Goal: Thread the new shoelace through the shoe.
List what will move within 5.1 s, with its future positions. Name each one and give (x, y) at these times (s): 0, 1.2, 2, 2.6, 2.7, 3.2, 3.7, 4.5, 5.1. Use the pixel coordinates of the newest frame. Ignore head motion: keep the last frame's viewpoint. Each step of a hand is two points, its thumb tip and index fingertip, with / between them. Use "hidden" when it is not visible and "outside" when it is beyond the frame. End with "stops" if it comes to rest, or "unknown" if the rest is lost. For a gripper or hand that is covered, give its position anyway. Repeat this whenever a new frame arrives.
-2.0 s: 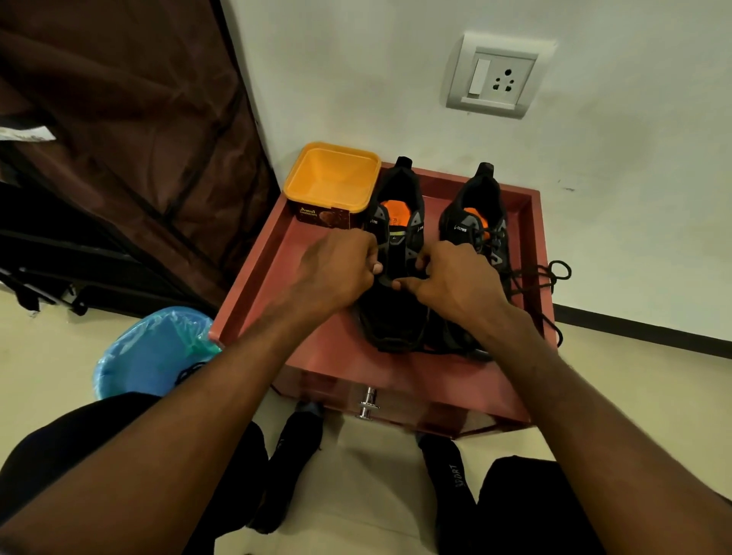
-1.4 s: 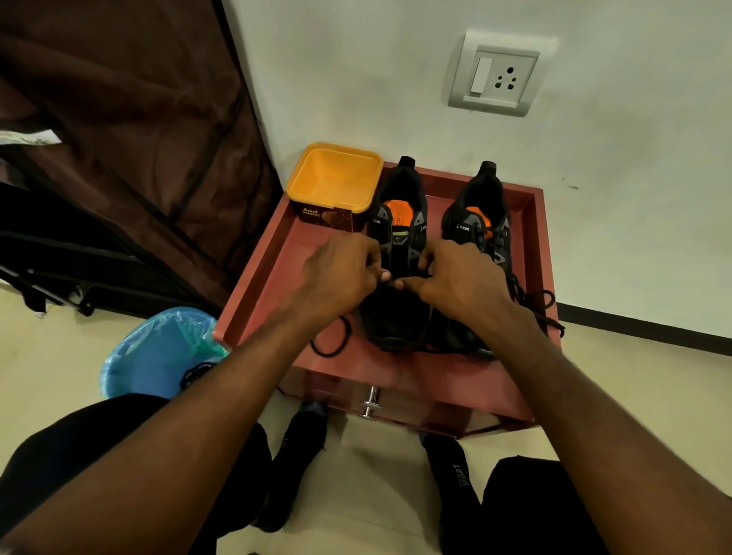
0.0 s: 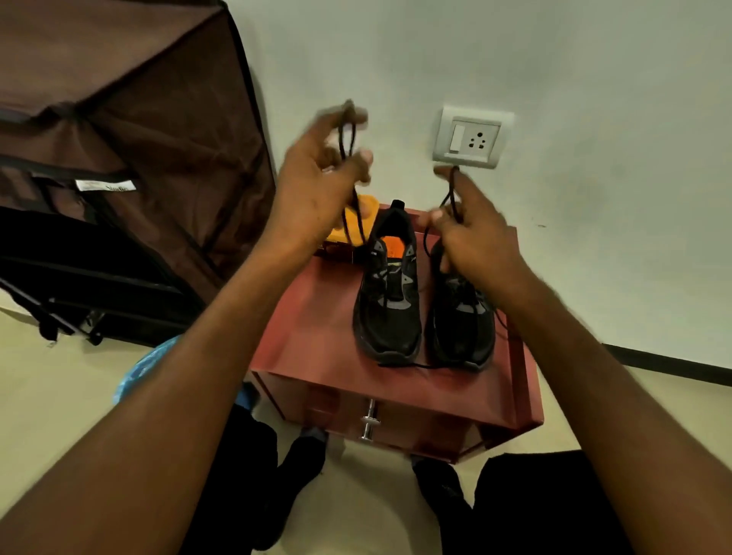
black shoelace: (358, 212) (419, 289) (399, 282) (386, 271) (393, 266) (387, 279) (380, 285) (381, 290) (384, 290)
left hand: (366, 154)/(366, 127) (405, 244)/(392, 261) (404, 223)/(412, 269) (399, 245)/(384, 265) (392, 247)/(381, 265) (359, 288)/(391, 259) (358, 288)/(381, 266) (373, 289)/(371, 285) (377, 287)/(374, 287)
right hand: (442, 210)/(437, 168) (428, 262)/(424, 279) (426, 235)/(426, 236) (396, 262)/(392, 257) (405, 258)/(400, 263) (393, 275)/(389, 271) (388, 283)/(383, 281) (388, 280)/(389, 278) (389, 286)/(383, 279)

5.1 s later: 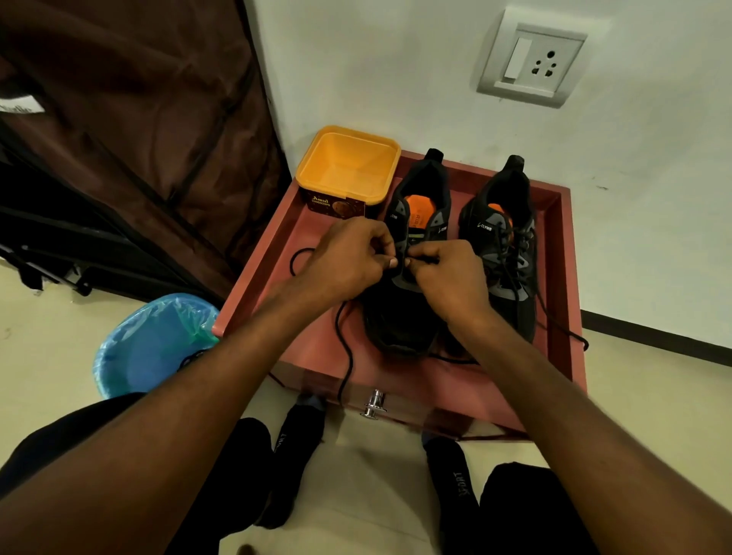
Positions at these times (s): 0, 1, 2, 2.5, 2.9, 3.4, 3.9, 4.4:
black shoelace: (403, 263) (395, 223) (397, 262) (360, 271) (358, 271) (356, 279) (467, 187) (426, 213)
left hand: (394, 260)/(391, 259) (384, 170)/(381, 180) (392, 268)/(387, 267) (362, 234)/(355, 229) (330, 231)/(332, 223) (370, 223)/(365, 220) (442, 186)/(434, 228) (323, 267)/(320, 267)
right hand: (409, 259)/(401, 249) (404, 299)/(420, 233) (408, 301)/(419, 233) (395, 290)/(391, 254) (379, 279)/(407, 284) (406, 266)/(413, 265) (513, 164)/(498, 158) (515, 172)/(500, 156)

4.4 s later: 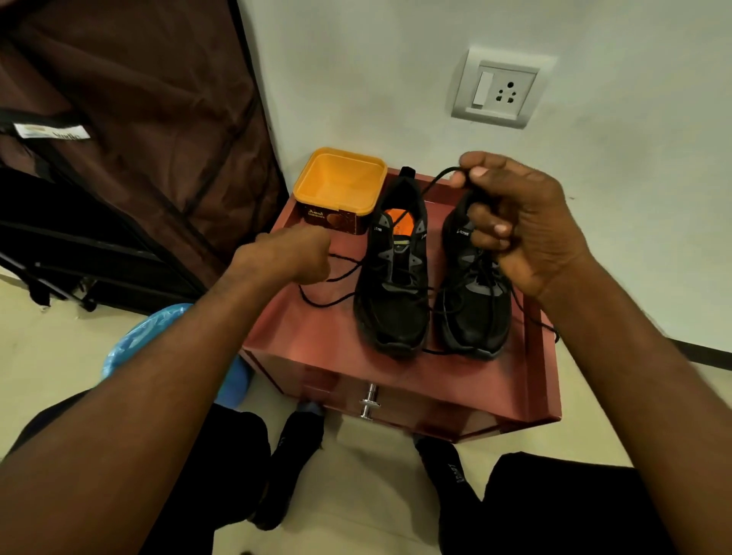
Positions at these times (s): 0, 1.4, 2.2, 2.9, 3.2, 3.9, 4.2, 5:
black shoelace: (406, 217) (382, 246) (394, 264) (411, 260) (411, 263) (412, 264) (416, 268) (435, 254)
left hand: (318, 270)/(315, 270) (375, 225)/(373, 231) (380, 252)/(388, 257) (402, 256)/(405, 250) (401, 257)/(408, 254) (407, 258)/(400, 255) (395, 255)/(407, 257) (355, 257)/(397, 257)
right hand: (474, 179)/(461, 167) (404, 312)/(411, 308) (407, 255)/(429, 275) (418, 256)/(431, 267) (414, 255)/(427, 264) (416, 253)/(427, 266) (421, 267)/(424, 271) (485, 226)/(475, 222)

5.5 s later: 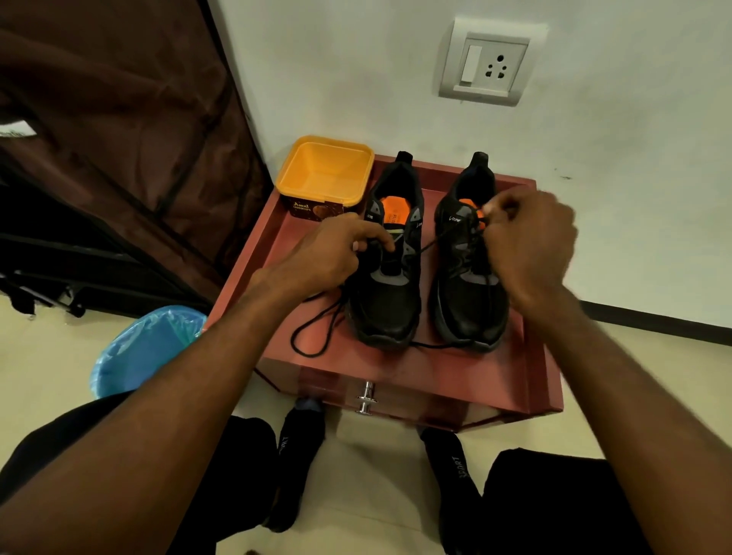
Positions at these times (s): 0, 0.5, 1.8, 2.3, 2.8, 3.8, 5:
black shoelace: (428, 246) (427, 252) (414, 258) (415, 259) (394, 239) (411, 220) (391, 230)
left hand: (342, 253)/(388, 248) (341, 260)/(388, 252) (364, 263)/(395, 249) (353, 260)/(365, 235) (357, 167)/(408, 201) (369, 196)/(369, 200) (360, 230)/(379, 216)
right hand: (502, 209)/(492, 204) (502, 224)/(496, 206) (421, 257)/(418, 243) (421, 263)/(419, 251) (399, 190)/(390, 182) (466, 225)/(458, 233) (404, 228)/(399, 228)

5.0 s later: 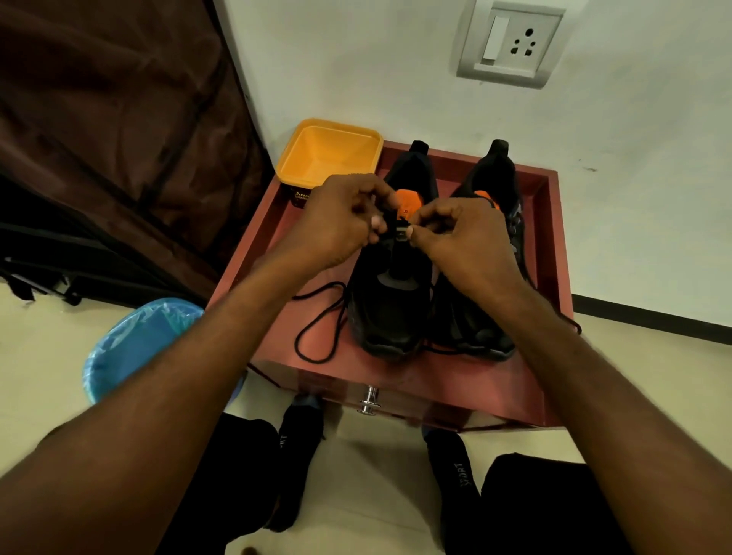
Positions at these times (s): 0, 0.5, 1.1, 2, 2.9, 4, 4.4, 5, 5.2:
black shoelace: (400, 227) (396, 243) (389, 244) (372, 204) (383, 242) (338, 241) (394, 255) (415, 222) (431, 196)
left hand: (367, 226)/(387, 211) (359, 250)/(398, 223) (380, 248)/(378, 237) (358, 164)/(357, 170) (385, 249)/(378, 242) (306, 233)/(307, 222) (385, 247)/(376, 243) (408, 190)/(407, 200) (418, 190)/(411, 223)
right hand: (415, 225)/(410, 225) (405, 243)/(404, 235) (399, 242)/(392, 235) (383, 277)/(403, 207) (384, 278)/(403, 207) (385, 266)/(395, 259) (421, 261)/(415, 268) (420, 224)/(414, 222) (462, 173)/(450, 171)

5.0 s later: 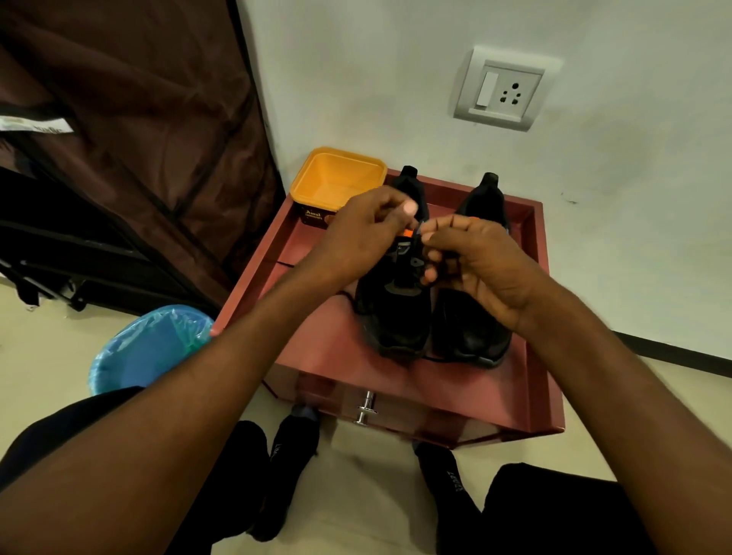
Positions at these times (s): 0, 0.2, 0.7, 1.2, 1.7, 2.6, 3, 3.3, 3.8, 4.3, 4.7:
black shoelace: (416, 238) (431, 216) (430, 233) (415, 239) (411, 241) (410, 249) (415, 254) (417, 256) (418, 264) (437, 247) (418, 264)
left hand: (411, 211)/(409, 219) (420, 211)/(413, 239) (421, 239)/(417, 239) (371, 253)/(368, 255) (400, 255)/(401, 245) (403, 251)/(408, 247) (410, 255)/(410, 248) (410, 249)/(411, 241) (406, 257)/(408, 249) (371, 250)/(406, 241) (360, 249)/(404, 243)
right hand: (421, 240)/(416, 238) (458, 198)/(448, 196) (440, 217)/(437, 220) (456, 222)/(451, 224) (433, 238)/(424, 235) (446, 266)/(420, 236) (442, 268)/(421, 232) (438, 266)/(418, 231) (430, 263)/(431, 237) (477, 221)/(468, 230) (423, 262)/(423, 254)

